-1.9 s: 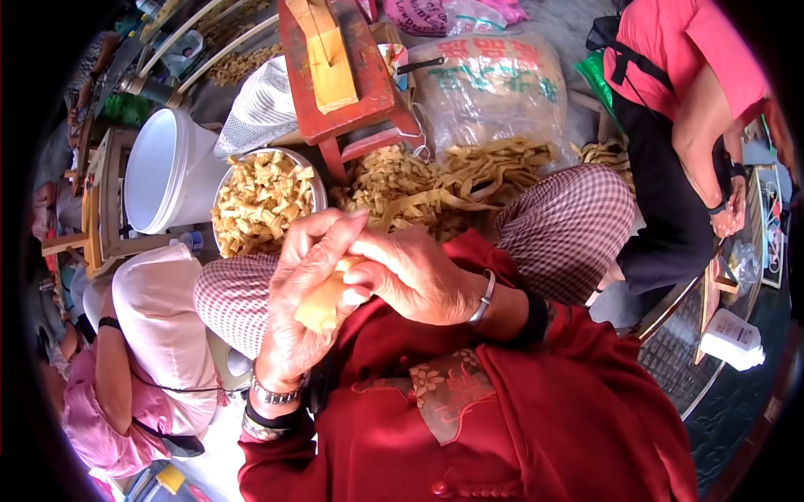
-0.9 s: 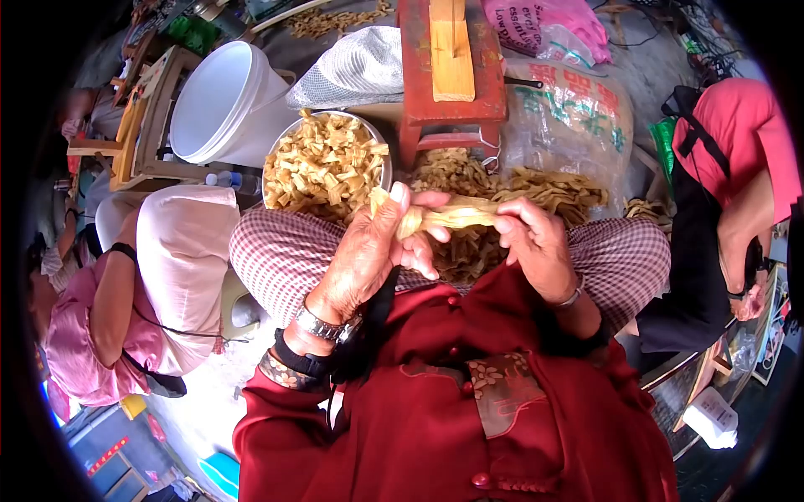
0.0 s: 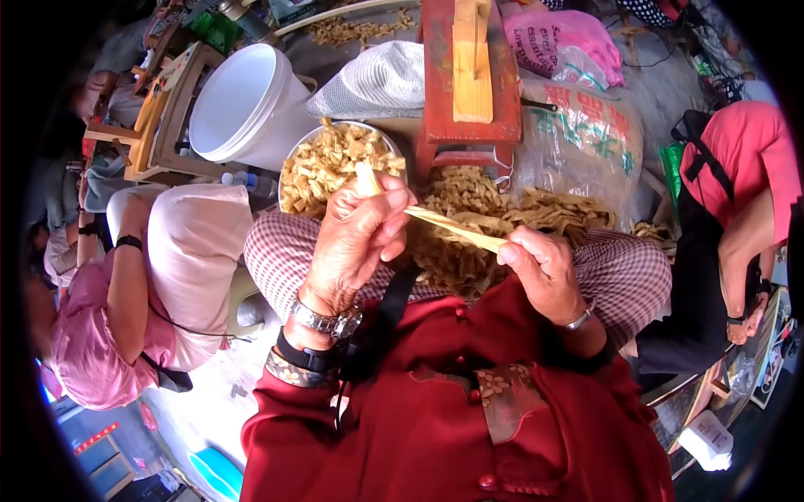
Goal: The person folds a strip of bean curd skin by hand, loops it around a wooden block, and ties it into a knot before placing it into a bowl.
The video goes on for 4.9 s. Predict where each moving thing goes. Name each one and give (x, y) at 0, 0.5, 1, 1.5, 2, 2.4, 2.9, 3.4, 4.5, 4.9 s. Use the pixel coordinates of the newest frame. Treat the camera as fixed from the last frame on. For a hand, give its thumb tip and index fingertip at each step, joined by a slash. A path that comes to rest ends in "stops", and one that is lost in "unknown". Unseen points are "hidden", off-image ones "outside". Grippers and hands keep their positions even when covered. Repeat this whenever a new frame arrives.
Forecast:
yellow bean curd skin strip: (455, 228) (478, 175) (494, 45) (492, 196) (469, 229) (450, 258) (467, 283) (432, 290) (471, 249) (464, 231)
left hand: (395, 191)/(401, 186) (429, 150)/(433, 147) (452, 25)/(457, 31) (452, 189)/(453, 202) (445, 228)/(451, 247) (450, 252)/(443, 249) (461, 295)/(447, 282) (438, 296)/(433, 273) (372, 209)/(426, 227) (429, 199)/(444, 219)
right hand: (506, 245)/(508, 259) (516, 189)/(520, 201) (521, 53)/(530, 58) (434, 247)/(448, 244) (483, 220)/(475, 206) (456, 240)/(445, 242) (459, 287)/(434, 316) (438, 309)/(447, 293) (510, 246)/(514, 256) (502, 242)/(504, 243)

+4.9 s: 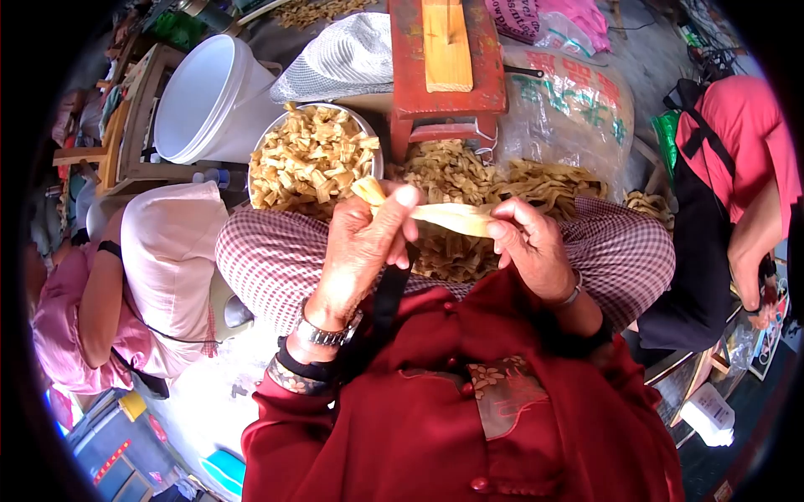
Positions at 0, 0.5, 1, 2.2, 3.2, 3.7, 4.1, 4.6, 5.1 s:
yellow bean curd skin strip: (445, 217) (443, 178) (468, 30) (441, 229) (446, 244) (436, 263) (452, 223) (436, 213) outside
left hand: (400, 186)/(421, 206) (381, 144)/(378, 145) (419, 9)/(416, 19) (430, 240)/(436, 230) (451, 246)/(462, 207) (431, 218)/(471, 240) (416, 196)/(452, 210) (390, 184)/(393, 178) outside
right hand: (488, 227)/(491, 227) (495, 187)/(505, 213) (504, 36)/(512, 44) (450, 219)/(441, 224) (464, 227)/(454, 215) (470, 236)/(455, 208) (497, 231)/(503, 228) (485, 225)/(489, 239) (509, 7)/(520, 19)

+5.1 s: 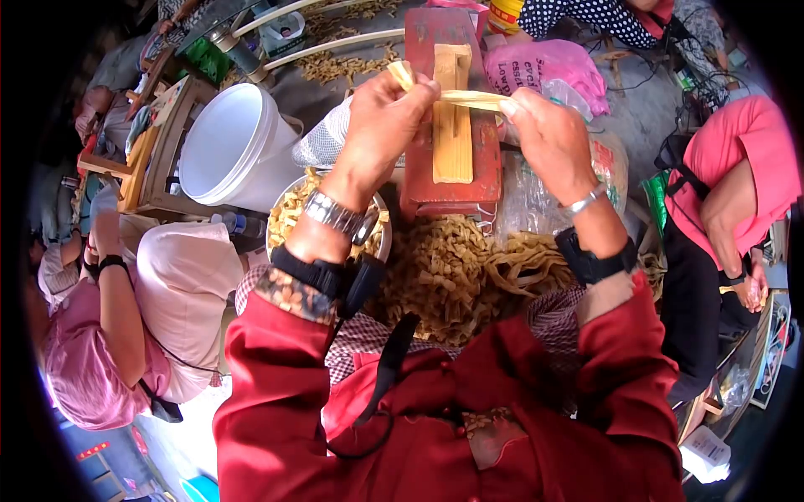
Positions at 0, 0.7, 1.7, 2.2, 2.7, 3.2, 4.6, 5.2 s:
yellow bean curd skin strip: (465, 99) (431, 299) (434, 320) (441, 342) (441, 330) (444, 314) (487, 323) (445, 346)
left hand: (434, 81)/(436, 93) (431, 266)/(447, 287) (431, 317)/(428, 311) (433, 339)/(444, 299) (440, 315)/(460, 301) (385, 280)/(432, 287) (444, 314)/(459, 315) (444, 345)/(474, 329)
right hand: (506, 108)/(516, 117) (396, 357)/(406, 354) (442, 295)/(431, 299) (454, 319)/(444, 315) (465, 305)/(452, 289) (488, 316)/(492, 313) (444, 367)/(450, 362) (474, 325)/(464, 309)

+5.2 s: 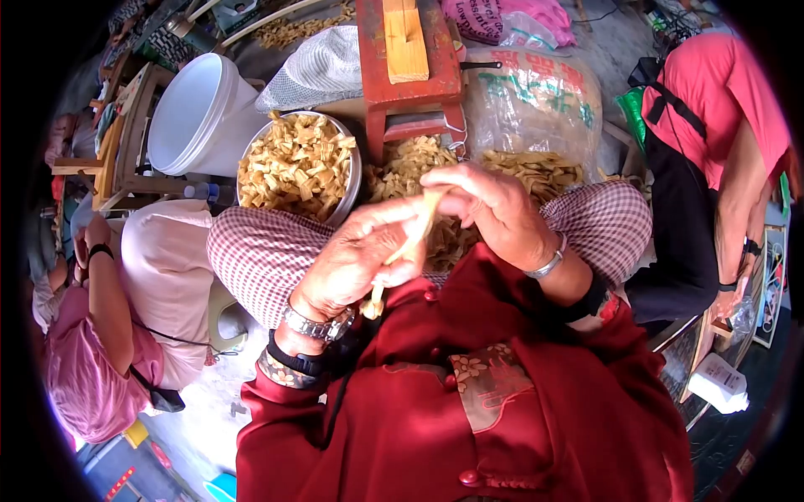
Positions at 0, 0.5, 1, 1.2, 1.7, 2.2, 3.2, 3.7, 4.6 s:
yellow bean curd skin strip: (418, 228) (428, 193) (404, 194) (412, 192) (429, 185) (437, 188) (439, 199) (452, 204) (446, 200)
left hand: (414, 220)/(448, 206) (425, 197)/(432, 189) (395, 167)/(406, 168) (414, 166)/(418, 181) (429, 191)/(435, 189) (434, 197)/(439, 193) (434, 194)/(438, 189) (437, 217)/(453, 198) (435, 211)/(436, 184)
right hand: (447, 203)/(433, 186) (428, 220)/(414, 229) (425, 209)/(430, 200) (416, 211)/(415, 198) (440, 189)/(443, 181) (441, 194)/(449, 187) (454, 185)/(441, 191) (476, 173)/(469, 180) (441, 199)/(436, 203)

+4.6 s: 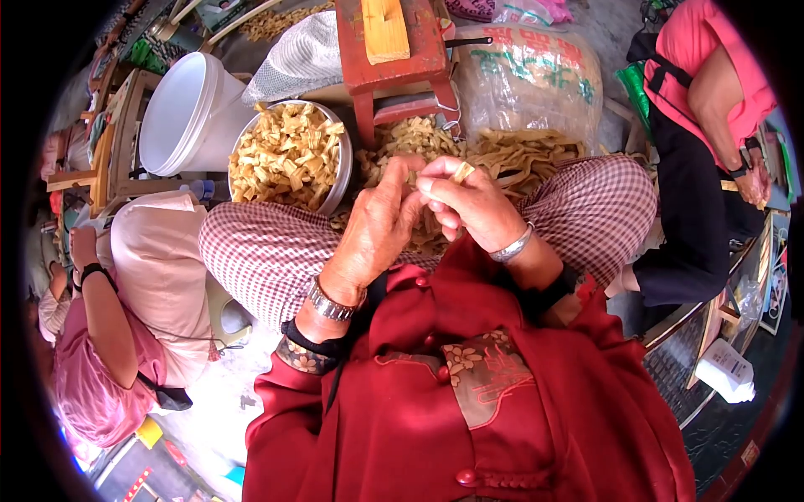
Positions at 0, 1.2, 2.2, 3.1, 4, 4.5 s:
yellow bean curd skin strip: (433, 182) (435, 156) outside outside outside (363, 48)
left hand: (422, 195)/(422, 166) (412, 168)/(411, 162) outside (361, 4)/outside outside (365, 7)/(377, 41)
right hand: (428, 181)/(423, 186) (445, 137)/(442, 143) outside outside outside (476, 34)/(472, 37)

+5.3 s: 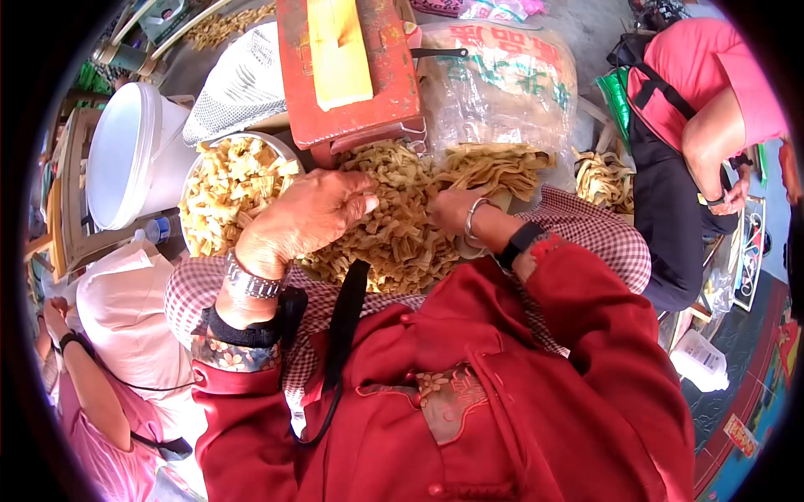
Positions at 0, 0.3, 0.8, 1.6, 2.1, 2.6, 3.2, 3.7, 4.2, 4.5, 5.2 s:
yellow bean curd skin strip: hidden (439, 190) (433, 190) (419, 263) (441, 294) (601, 331) (427, 273) (401, 248) (481, 217) (521, 189) (451, 197)
left hand: (375, 198)/(364, 193) (408, 183)/(388, 221) (413, 191)/(415, 189) (413, 200)/(416, 199) (412, 188)/(412, 195) (469, 245)/(495, 227) (433, 201)/(430, 235) (423, 169)/(450, 181) (452, 243)/(439, 262) (408, 217)/(406, 214) (396, 156)/(414, 173)
right hand: (433, 220)/(439, 215) (388, 236)/(386, 224) (387, 282)/(386, 273) (456, 287)/(473, 285) (485, 342)/(503, 328) (766, 157)/(733, 239) (451, 223)/(470, 239) (381, 302)/(392, 293) (542, 153)/(508, 155) (623, 152)/(594, 141) (478, 189)/(436, 184)

